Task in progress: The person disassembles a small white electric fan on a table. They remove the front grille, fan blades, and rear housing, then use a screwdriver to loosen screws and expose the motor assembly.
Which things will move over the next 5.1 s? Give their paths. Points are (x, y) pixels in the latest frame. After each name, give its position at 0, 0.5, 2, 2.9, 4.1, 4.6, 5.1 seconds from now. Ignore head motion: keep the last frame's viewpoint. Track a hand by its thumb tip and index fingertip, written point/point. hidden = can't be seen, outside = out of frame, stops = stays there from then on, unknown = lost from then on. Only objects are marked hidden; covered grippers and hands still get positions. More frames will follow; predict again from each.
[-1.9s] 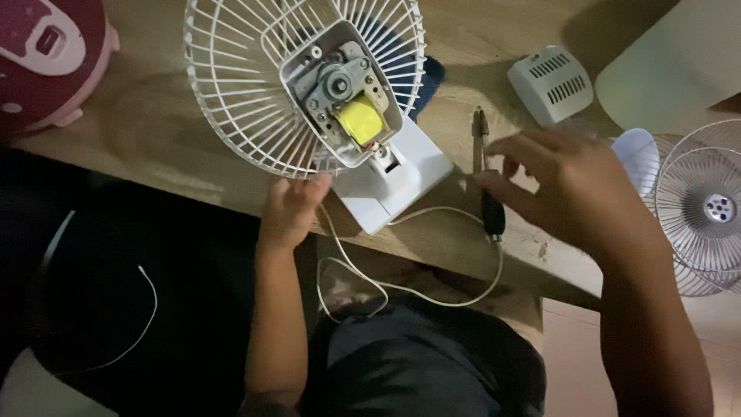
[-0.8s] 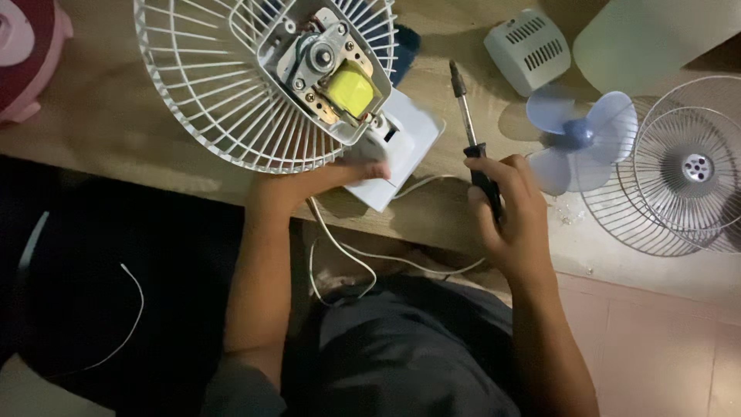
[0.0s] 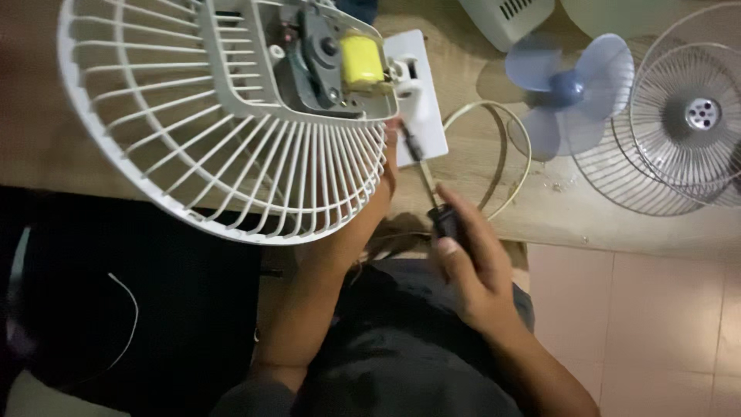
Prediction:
white electric fan body: (284, 104) (275, 104) (285, 98) (298, 67) (299, 48) (297, 44) (284, 53)
black-handled screwdriver: (440, 208) (427, 196) (434, 188) (441, 185) (441, 186) (452, 155) (462, 149)
left hand: (393, 135)/(370, 139) (392, 135)/(384, 103) (397, 127)/(381, 116) (394, 135)/(390, 112) (385, 125)/(380, 101) (390, 124)/(381, 105) (405, 145)/(406, 117)
right hand: (444, 245)/(444, 191) (435, 231)/(427, 184) (443, 223)/(435, 182) (467, 191)/(433, 182) (461, 170)/(425, 116) (452, 160)/(436, 91) (434, 152)/(481, 59)

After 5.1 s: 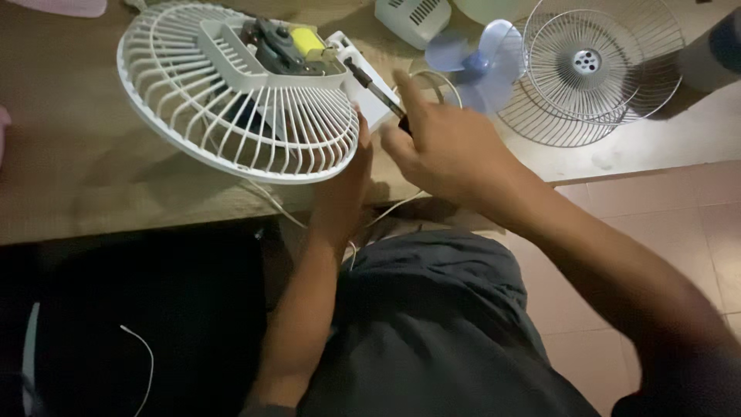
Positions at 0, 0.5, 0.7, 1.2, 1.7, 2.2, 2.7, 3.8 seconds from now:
white electric fan body: (264, 83) (269, 83) (267, 72) (278, 84) (273, 69) (275, 78) (278, 76) (314, 72)
black-handled screwdriver: (403, 116) (411, 115) (408, 111) (414, 117) (417, 118) (413, 115) (420, 114) (438, 103)
left hand: (367, 137)/(360, 109) (367, 126)/(354, 123) (371, 134)/(363, 111) (374, 113)/(350, 120) (360, 117)/(345, 99) (361, 124)/(351, 111) (365, 114)/(342, 103) (360, 55)/(356, 18)
right hand: (385, 124)/(396, 51) (407, 138)/(393, 91) (397, 129)/(417, 102) (405, 126)/(407, 111) (434, 116)/(417, 144) (415, 120)/(420, 135) (412, 127)/(441, 120) (458, 111)/(433, 127)

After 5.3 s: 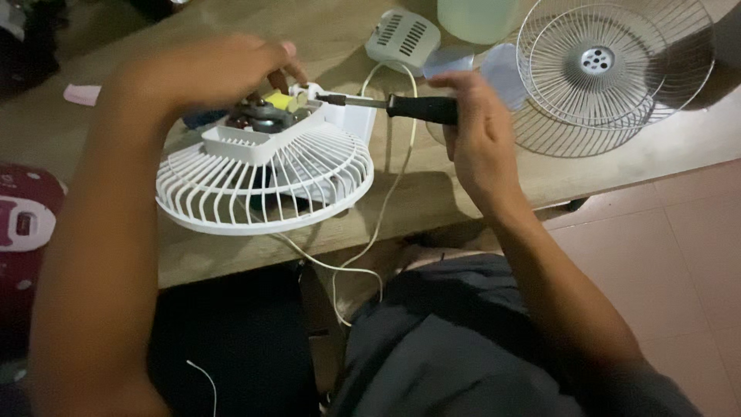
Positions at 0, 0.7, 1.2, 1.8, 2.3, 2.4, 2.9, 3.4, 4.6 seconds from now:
white electric fan body: (276, 145) (278, 141) (276, 147) (278, 149) (275, 150) (273, 148) (273, 151) (272, 156) (271, 161)
left hand: (283, 47)/(290, 71) (290, 47)/(256, 94) (285, 37)/(282, 76) (292, 45)/(277, 95) (296, 50)/(303, 85) (298, 51)/(306, 85) (304, 52)/(308, 83) (299, 74)/(300, 78) (273, 56)/(293, 76)
right hand: (470, 85)/(434, 89) (434, 104)/(426, 83) (438, 96)/(439, 70) (447, 86)/(445, 64) (436, 103)/(431, 79) (460, 78)/(425, 84) (433, 103)/(438, 67) (440, 86)/(429, 84) (434, 111)/(442, 67)

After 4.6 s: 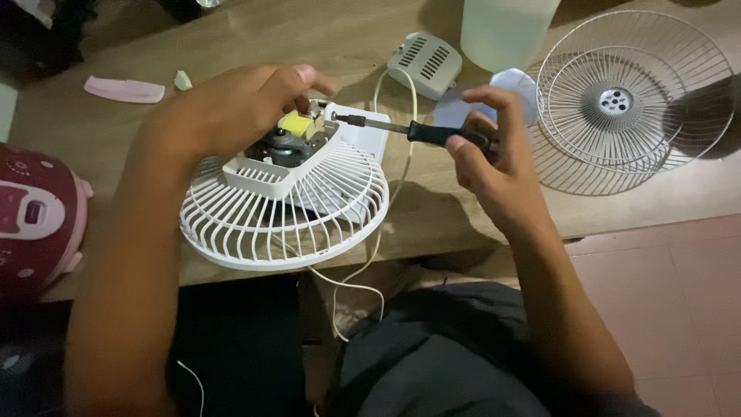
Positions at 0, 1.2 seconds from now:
right hand: (457, 138)/(467, 96) (439, 148)/(452, 101)

